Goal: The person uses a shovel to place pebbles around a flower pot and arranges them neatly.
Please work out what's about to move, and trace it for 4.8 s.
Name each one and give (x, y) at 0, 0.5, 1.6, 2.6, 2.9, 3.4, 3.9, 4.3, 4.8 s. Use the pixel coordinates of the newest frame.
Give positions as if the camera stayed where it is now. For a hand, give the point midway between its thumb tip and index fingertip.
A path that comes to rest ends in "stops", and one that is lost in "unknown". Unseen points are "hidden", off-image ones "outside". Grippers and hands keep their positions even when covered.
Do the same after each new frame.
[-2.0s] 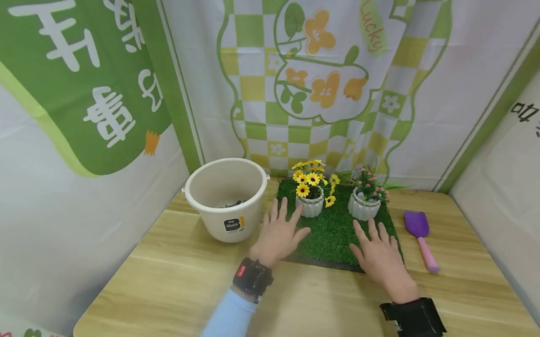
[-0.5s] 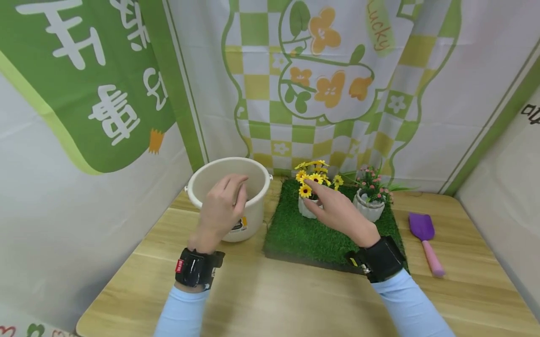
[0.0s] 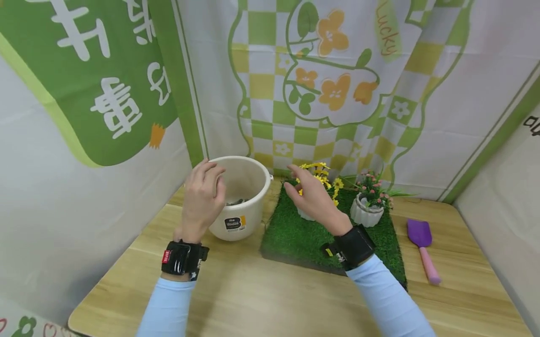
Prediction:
left hand: (216, 174) (195, 170) (187, 161) (189, 175) (193, 181) (192, 182) (190, 179) (189, 181) (189, 185)
right hand: (279, 176) (280, 174) (272, 177) (259, 188) (255, 190) (254, 191) (256, 190) (260, 190) (266, 192)

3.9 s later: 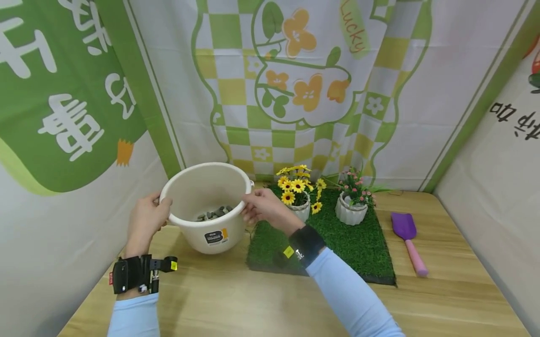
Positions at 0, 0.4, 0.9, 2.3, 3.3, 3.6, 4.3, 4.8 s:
white plastic bucket: (208, 208) (209, 210) (210, 212) (234, 236) (231, 242) stops
left hand: (163, 195) (161, 197) (161, 202) (183, 225) (179, 227) (177, 224) (176, 220) (182, 214)
right hand: (235, 200) (238, 199) (244, 202) (275, 233) (270, 244) (272, 240) (304, 218) (322, 217)

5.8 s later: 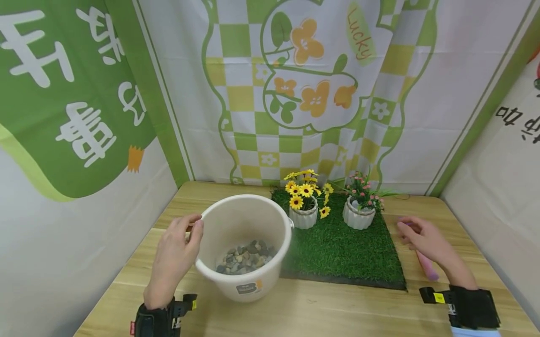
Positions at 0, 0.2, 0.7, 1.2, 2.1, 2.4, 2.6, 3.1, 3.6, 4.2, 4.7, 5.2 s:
purple shovel with pink handle: (421, 255) (421, 255) (421, 255) (421, 255) (414, 244) (415, 244) (415, 243) (418, 242) (420, 241) (425, 236) (431, 232) (427, 223)
right hand: (386, 222) (394, 223) (411, 229) (412, 236) (407, 257) (409, 255) (410, 254) (412, 251) (413, 246) (421, 243) (427, 236) (426, 226)

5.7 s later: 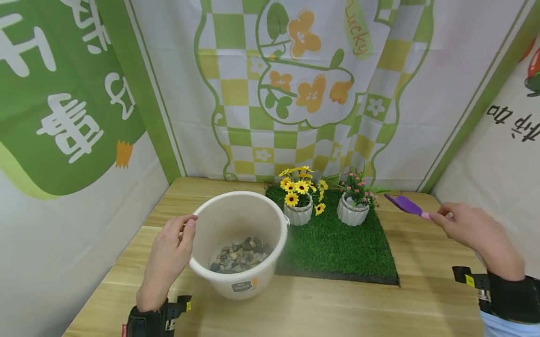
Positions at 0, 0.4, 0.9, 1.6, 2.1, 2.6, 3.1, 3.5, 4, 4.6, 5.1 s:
white plastic bucket: (239, 244) (239, 244) (239, 244) (242, 246) (247, 245) (251, 244) (253, 244) (254, 244) (259, 244) (257, 244) (253, 243)
purple shovel with pink handle: (424, 214) (418, 208) (403, 203) (370, 198) (330, 209) (299, 229) (289, 242) (283, 255) (277, 255) (274, 255) (263, 255)
left hand: (189, 218) (189, 219) (189, 218) (190, 219) (194, 219) (199, 219) (200, 218) (202, 220) (206, 220) (208, 223) (202, 227)
right hand: (419, 214) (413, 209) (399, 203) (369, 198) (330, 211) (295, 230) (287, 240) (280, 241) (282, 242) (275, 246) (264, 250)

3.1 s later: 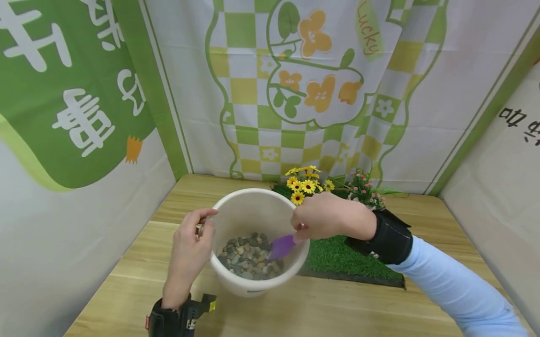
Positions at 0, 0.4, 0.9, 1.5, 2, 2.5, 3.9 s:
white plastic bucket: (259, 242) (261, 242) (265, 241) (263, 241) (259, 241) (248, 243) (244, 243)
purple shovel with pink handle: (295, 241) (289, 253) (283, 254) (279, 253) (269, 252) (256, 253) (248, 234)
left hand: (208, 215) (210, 217) (214, 216) (215, 219) (210, 224) (198, 228) (193, 230)
right hand: (293, 238) (286, 239) (288, 240) (281, 244) (270, 248) (257, 249) (247, 233)

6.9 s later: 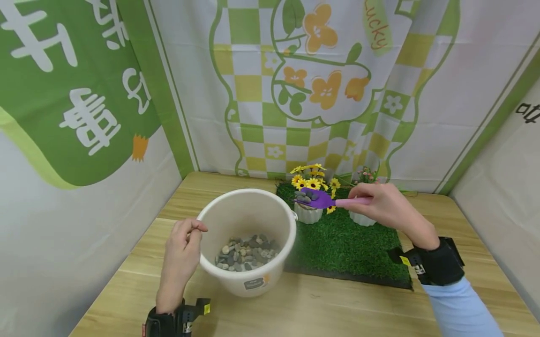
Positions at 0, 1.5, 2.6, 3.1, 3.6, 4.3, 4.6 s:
purple shovel with pink handle: (334, 202) (326, 231) (331, 228) (348, 227) (350, 219) (349, 193) (344, 191)
scoopful of gray pebbles: (305, 197) (305, 224) (303, 222) (305, 227) stops
right hand: (337, 205) (324, 231) (330, 224) (346, 221) (350, 215) (353, 193) (347, 191)

